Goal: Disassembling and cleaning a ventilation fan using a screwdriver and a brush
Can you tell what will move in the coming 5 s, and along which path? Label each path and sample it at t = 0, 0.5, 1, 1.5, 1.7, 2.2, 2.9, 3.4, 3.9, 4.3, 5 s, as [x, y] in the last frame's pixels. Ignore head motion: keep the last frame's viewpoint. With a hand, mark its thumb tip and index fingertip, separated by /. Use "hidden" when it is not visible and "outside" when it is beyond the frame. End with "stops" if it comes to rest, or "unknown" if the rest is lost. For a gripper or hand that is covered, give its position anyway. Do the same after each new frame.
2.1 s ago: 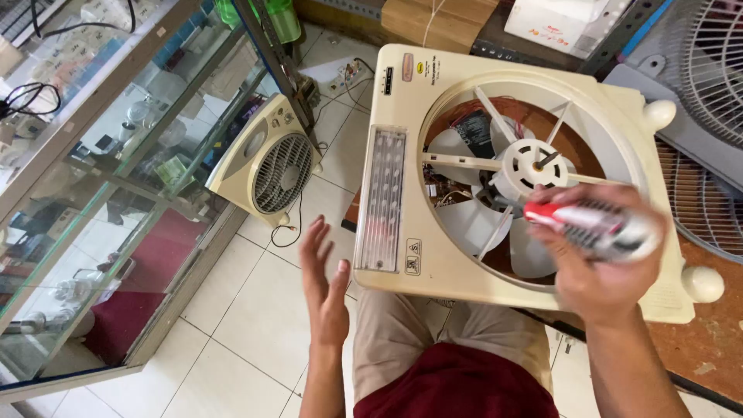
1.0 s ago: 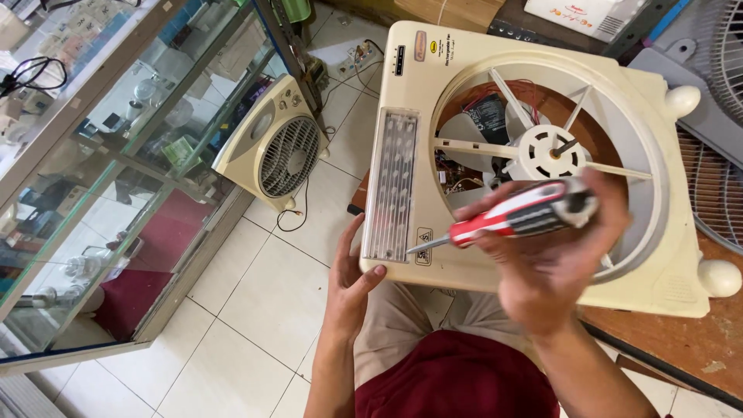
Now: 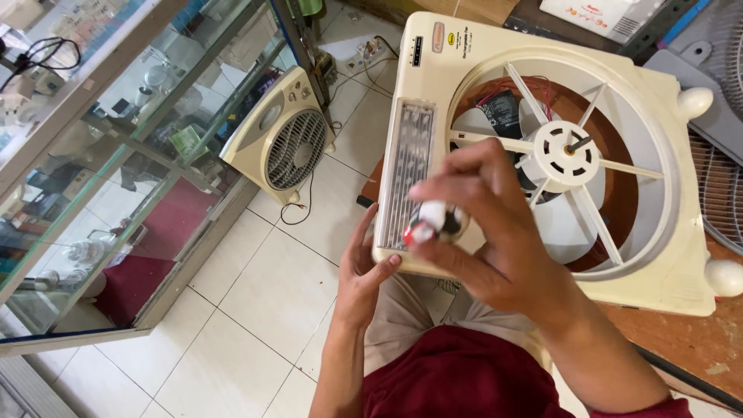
red, white and black screwdriver: [430, 223] [424, 210] [424, 218] [441, 210] [434, 208] [431, 206] [447, 206] [448, 217] [437, 224] stops
right hand: [419, 247]/[413, 196] [445, 199]/[425, 174] [411, 244]/[421, 198] [407, 237]/[425, 176] [429, 232]/[449, 179] [409, 238]/[437, 175] [472, 219]/[463, 167] [443, 241]/[475, 200] [415, 272]/[452, 206] [413, 248]/[438, 203] [435, 240]/[431, 197]

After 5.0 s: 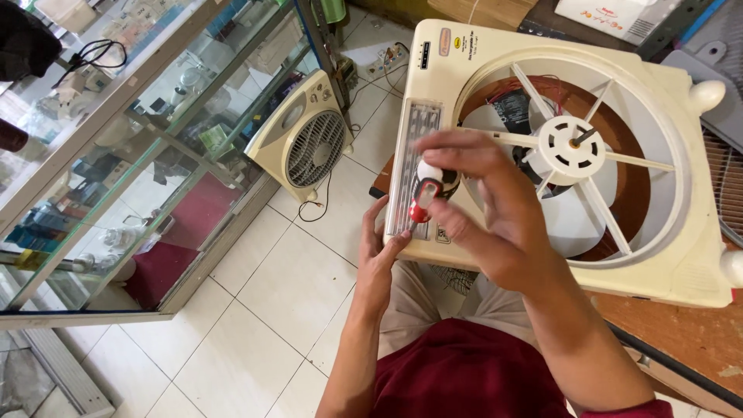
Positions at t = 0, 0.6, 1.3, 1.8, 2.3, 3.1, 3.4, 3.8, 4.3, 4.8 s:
red, white and black screwdriver: [430, 188] [421, 186] [438, 175] [479, 153] [613, 149] outside outside outside outside outside
left hand: [407, 232]/[392, 197] [401, 238]/[392, 198] [400, 239]/[391, 198] [420, 231]/[401, 204] [440, 217]/[444, 213] outside outside [711, 310]/[722, 308] [671, 355]/[668, 353] [724, 355]/[727, 373]
right hand: [432, 203]/[429, 163] [402, 227]/[418, 159] [446, 195]/[454, 142] [486, 171]/[517, 111] [651, 154]/[724, 104] outside outside outside outside [738, 367]/[741, 354]

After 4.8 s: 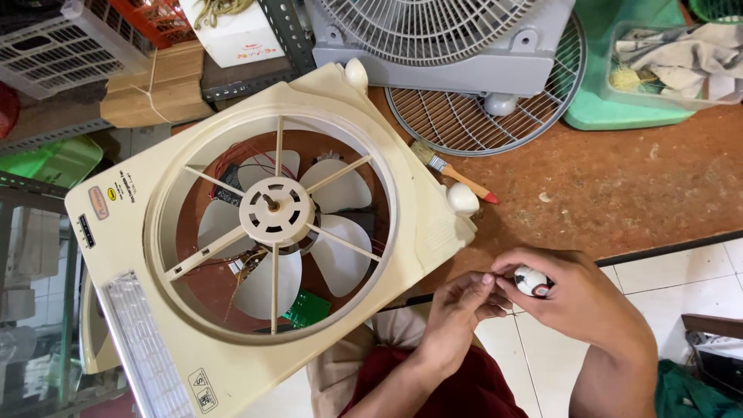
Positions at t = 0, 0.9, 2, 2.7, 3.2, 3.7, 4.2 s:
red, white and black screwdriver: [532, 281] [627, 35] [600, 59] [640, 138] [609, 182] [361, 215] [27, 305]
cream box fan with exposed blades: [267, 236] [267, 236] [267, 236] [267, 236] [267, 236] [267, 236] [250, 223]
small white plastic tub: hidden hidden outside [597, 57] [538, 173] hidden hidden
left hand: [489, 278]/[504, 286] [491, 287]/[500, 291] [442, 294]/[451, 295] [444, 314]/[454, 317] [386, 344]/[397, 345] [110, 385]/[96, 364] [140, 386]/[111, 336]
right hand: [498, 285]/[495, 269] [586, 42]/[601, 29] [598, 5]/[593, 19] [629, 85]/[638, 82] [582, 179]/[587, 175] [352, 156]/[331, 136] [50, 306]/[3, 281]

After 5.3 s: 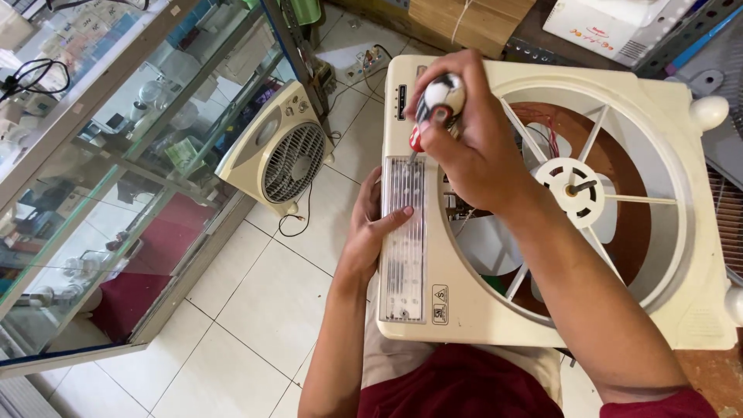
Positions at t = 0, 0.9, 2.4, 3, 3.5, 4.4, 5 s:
red, white and black screwdriver: [434, 111] [427, 117] [420, 124] [414, 126] [420, 125] [439, 114] [428, 126]
right hand: [429, 129]/[421, 93] [413, 117]/[394, 100] [403, 96]/[414, 65] [393, 125]/[392, 67] [392, 124]/[393, 54] [438, 97]/[441, 42] [427, 126]/[412, 80]

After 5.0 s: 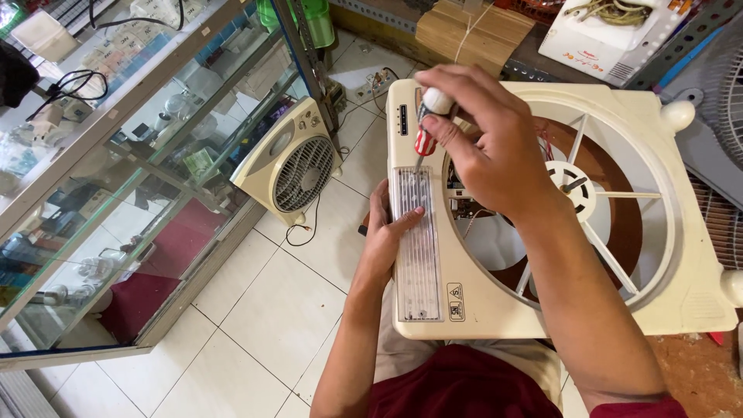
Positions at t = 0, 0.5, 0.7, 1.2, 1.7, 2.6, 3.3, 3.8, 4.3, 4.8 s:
red, white and black screwdriver: [431, 121] [417, 118] [421, 118] [429, 112] [450, 117] [505, 115] [542, 126] [574, 274] outside outside
left hand: [420, 209]/[394, 180] [419, 209]/[393, 180] [419, 210]/[394, 181] [418, 209]/[394, 180] [425, 218]/[389, 171] [422, 192]/[421, 181] [435, 197]/[434, 191] [525, 260]/[521, 260] [735, 416]/[710, 417] [686, 363]/[682, 354]
right hand: [430, 121]/[418, 82] [412, 117]/[414, 72] [412, 115]/[416, 75] [431, 115]/[422, 80] [446, 116]/[439, 89] [510, 105]/[521, 75] [556, 114]/[580, 82] [531, 268]/[523, 246] outside outside

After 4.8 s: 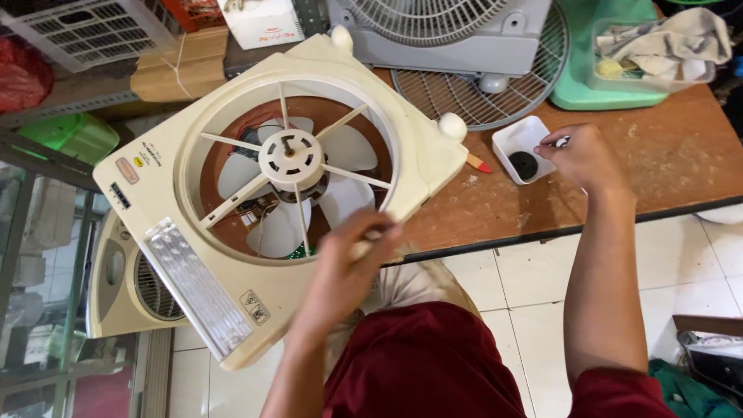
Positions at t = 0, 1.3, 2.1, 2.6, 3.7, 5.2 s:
red, white and black screwdriver: [562, 143] hidden [263, 300] [425, 216] [479, 220] [465, 225]
clear ribbed light cover: [195, 288] [202, 294] [196, 272] [354, 157] [417, 159] [396, 163]
shiny perforated reflector plate: hidden hidden [188, 293] [213, 291] [188, 281] [188, 285]
left hand: [394, 233]/[397, 226] [179, 314]/[162, 288] [184, 298]/[153, 289] [198, 283]/[182, 269] [173, 258]/[169, 255] [157, 268]/[150, 272]
right hand: [536, 152]/[542, 143] [264, 378]/[231, 284] [233, 347]/[228, 265] [387, 222]/[384, 162] [441, 210]/[448, 166] [431, 211]/[435, 171]

